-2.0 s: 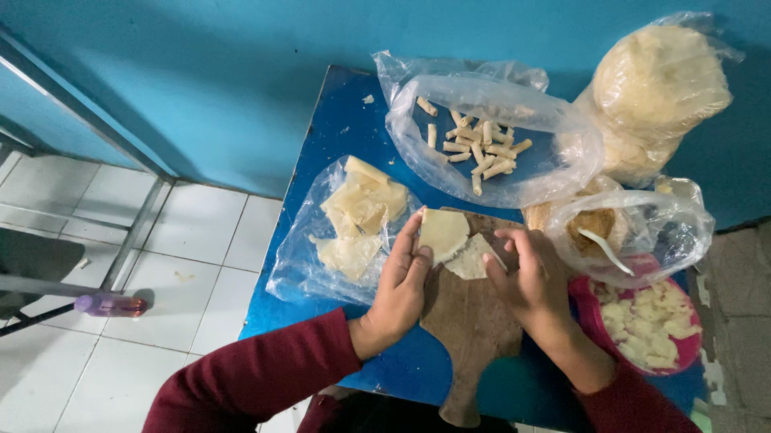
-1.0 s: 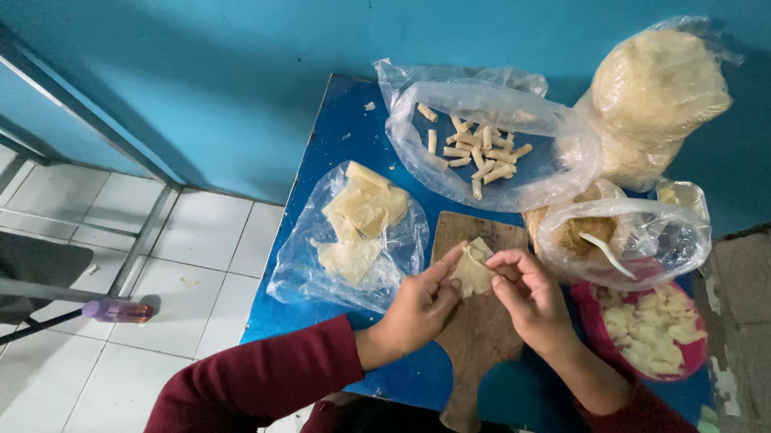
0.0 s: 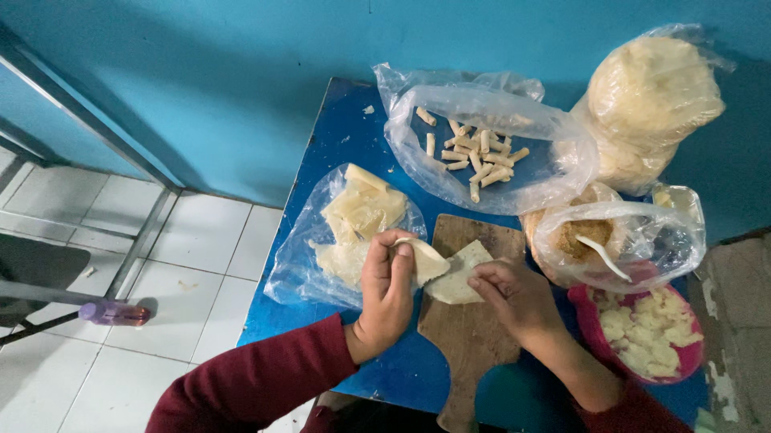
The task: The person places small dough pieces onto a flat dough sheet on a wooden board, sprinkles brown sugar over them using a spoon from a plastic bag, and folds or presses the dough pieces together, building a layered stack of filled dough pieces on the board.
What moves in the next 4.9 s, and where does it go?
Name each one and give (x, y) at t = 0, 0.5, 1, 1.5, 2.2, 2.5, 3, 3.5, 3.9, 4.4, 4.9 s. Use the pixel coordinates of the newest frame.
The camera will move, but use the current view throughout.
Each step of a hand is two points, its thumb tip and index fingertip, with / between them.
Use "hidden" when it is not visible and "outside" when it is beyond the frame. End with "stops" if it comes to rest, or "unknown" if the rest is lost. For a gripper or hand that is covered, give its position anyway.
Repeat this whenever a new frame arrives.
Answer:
small stack of dough wrappers: (423, 259) (438, 263) (471, 267) (469, 267) (469, 278) (468, 276) (476, 273) (484, 292) (490, 294) (463, 270) (457, 274)
thin dough wrapper: (459, 275) (473, 271) (475, 265) (477, 258) stops
left hand: (407, 249)/(414, 241) (423, 252)/(430, 244) (445, 276)/(464, 249) (460, 294)/(456, 238) (444, 285)/(448, 237) (457, 290)/(459, 249) (432, 274)/(441, 280) (439, 267)/(436, 279) (473, 300)/(475, 292) (460, 290)/(467, 283) (463, 295)/(460, 288)
right hand: (473, 287)/(475, 278) (477, 268)/(489, 262) (474, 297)/(489, 281) (474, 292)/(475, 277) (487, 287)/(484, 279) (466, 306)/(472, 285) (513, 265)/(509, 259) (506, 294)/(497, 283) (513, 280)/(503, 270) (479, 296)/(482, 276) (479, 301)/(479, 288)

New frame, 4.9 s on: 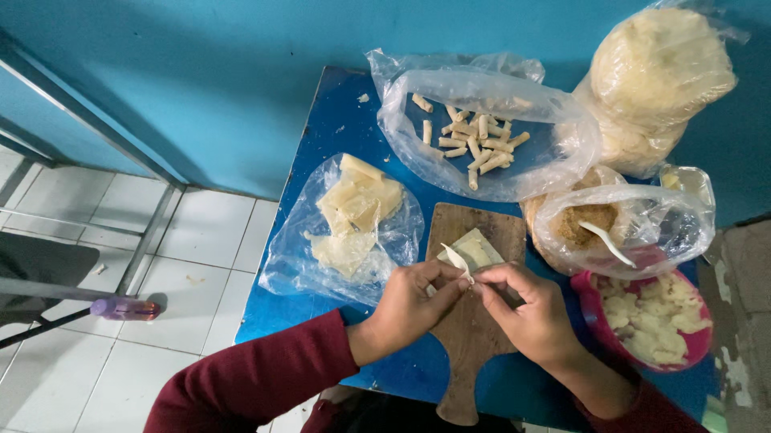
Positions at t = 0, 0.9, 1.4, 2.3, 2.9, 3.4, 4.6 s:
small stack of dough wrappers: (458, 263) (434, 272) (418, 255) (419, 250) (422, 250) (437, 257) (467, 291)
thin dough wrapper: hidden hidden (531, 243) (470, 282) (485, 279) (472, 282) hidden
left hand: (464, 285)/(462, 278) (429, 256)/(444, 263) (418, 242)/(430, 257) (412, 241)/(432, 242) (418, 242)/(436, 243) (434, 255)/(451, 261) (460, 298)/(437, 305)
right hand: (481, 291)/(481, 277) (519, 254)/(512, 250) (535, 244)/(539, 239) (494, 277)/(493, 270) (466, 284)/(471, 270) (479, 277)/(485, 258) (477, 299)/(482, 256)

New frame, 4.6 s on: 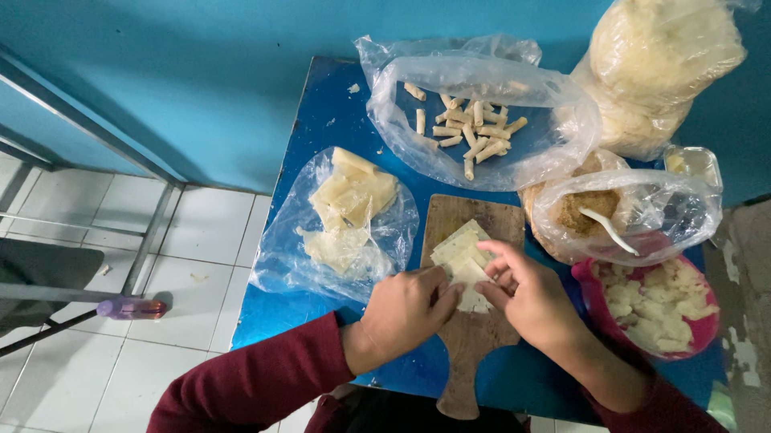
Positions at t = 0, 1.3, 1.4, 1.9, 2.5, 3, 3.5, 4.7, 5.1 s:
torn dough wrapper: hidden (472, 321) (453, 352) (448, 356) stops
clear plastic bag of dough wrappers: (337, 223) (337, 223) (341, 219) (355, 222) (380, 204) (382, 204) (386, 202) (386, 191) (350, 198)
left hand: (460, 290)/(437, 298) (426, 274)/(436, 249) (390, 283)/(395, 252) (361, 219)/(359, 211) (352, 210)/(367, 210) (368, 193)/(385, 148) (358, 221)/(384, 181) (384, 221)/(378, 201) (432, 238)/(424, 228)
right hand: (478, 290)/(482, 246) (480, 318)/(463, 286) (465, 342)/(445, 310) (414, 320)/(400, 297) (372, 198)/(372, 159) (379, 202)/(383, 165) (393, 228)/(394, 210) (526, 226)/(515, 225) (520, 234)/(513, 229)

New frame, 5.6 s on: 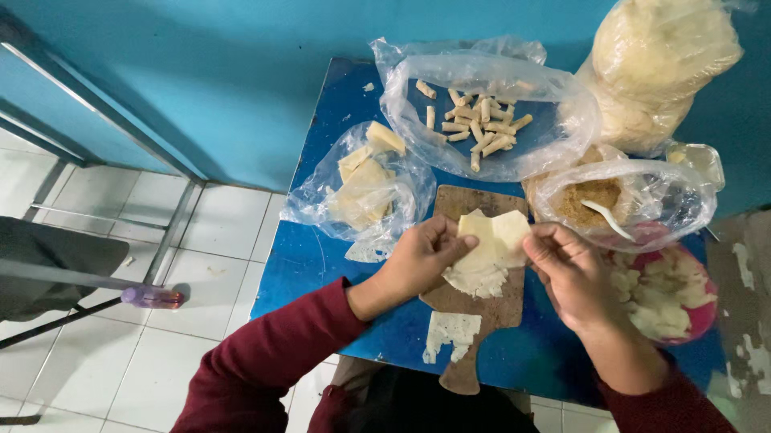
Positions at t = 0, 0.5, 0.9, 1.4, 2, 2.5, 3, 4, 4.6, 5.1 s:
thick stack of dough wrappers: (492, 238) (436, 212) (464, 216) (474, 253) (477, 255) (427, 226) (413, 246) (433, 303) (439, 298) (446, 315)
thin dough wrapper: hidden hidden hidden hidden (510, 249) (475, 316) (478, 300) (478, 286) stops
left hand: (472, 242)/(458, 250) (420, 201)/(443, 201) (446, 219)/(455, 228) (470, 262)/(471, 264) (455, 263)/(456, 262) (416, 224)/(429, 214) (411, 239)/(404, 253) (431, 308)/(421, 272) (443, 316)/(428, 276) (435, 317)/(430, 286)
right hand: (532, 241)/(526, 240) (495, 292)/(494, 287) (493, 289)/(503, 273) (498, 285)/(509, 269) (535, 255)/(534, 248) (492, 307)/(493, 301) (493, 296)/(507, 285) (441, 328)/(455, 308) (458, 315)/(455, 303) (472, 309)/(468, 301)

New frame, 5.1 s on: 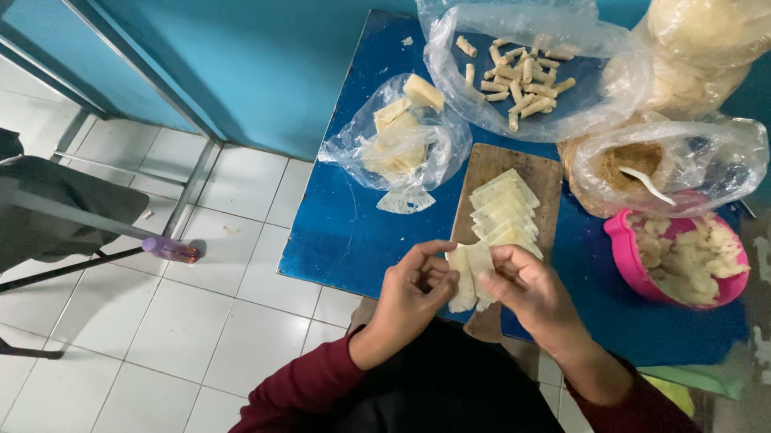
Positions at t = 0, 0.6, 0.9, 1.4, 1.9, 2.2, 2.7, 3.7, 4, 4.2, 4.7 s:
thick stack of dough wrappers: (467, 273) (387, 211) (402, 229) stops
torn dough wrapper: (465, 302) (465, 302) (473, 289) (451, 283) (417, 250) (419, 252) (391, 246) stops
thin dough wrapper: hidden (531, 274) (500, 266) (501, 261) (498, 264) (504, 267) (510, 265) (504, 263) stops
pink bowl of pale paste: (679, 254) (679, 254) (679, 254) (679, 254) (679, 254) (679, 254) (679, 254) (679, 254) (654, 257) (651, 254) (647, 253)
left hand: (454, 277)/(452, 248) (396, 247)/(400, 217) (456, 283)/(448, 266) (436, 285)/(431, 268) (414, 254)/(412, 215) (422, 252)/(422, 225) (486, 293)/(483, 282) (434, 287)/(460, 267) (454, 286)/(464, 272) (454, 288)/(460, 275) (454, 289)/(459, 277)
right hand: (490, 274)/(487, 266) (536, 269)/(536, 261) (514, 267)/(526, 250) (514, 262)/(523, 245) (508, 269)/(512, 235) (514, 266)/(523, 224) (518, 269)/(529, 223) (596, 288)/(622, 257) (634, 318)/(654, 296) (635, 312)/(646, 296) (616, 307)/(634, 291)

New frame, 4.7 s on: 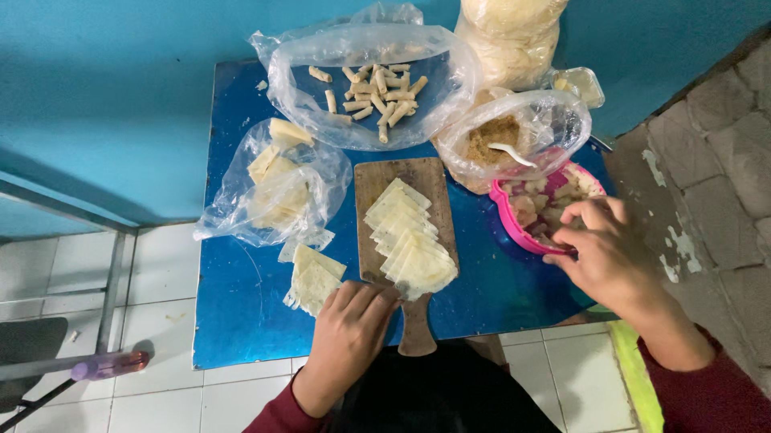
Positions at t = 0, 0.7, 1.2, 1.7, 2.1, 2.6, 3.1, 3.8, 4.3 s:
left hand: (395, 307)/(395, 294) (403, 271)/(391, 234) (412, 263)/(393, 218) (402, 262)/(384, 217) (409, 263)/(391, 216) stops
right hand: (549, 262)/(558, 242) (500, 266)/(469, 243) (476, 260)/(440, 241) (480, 255)/(445, 225) (467, 262)/(416, 262) (461, 200)/(405, 200) (475, 235)/(418, 222) (491, 257)/(434, 268) (468, 255)/(426, 258)

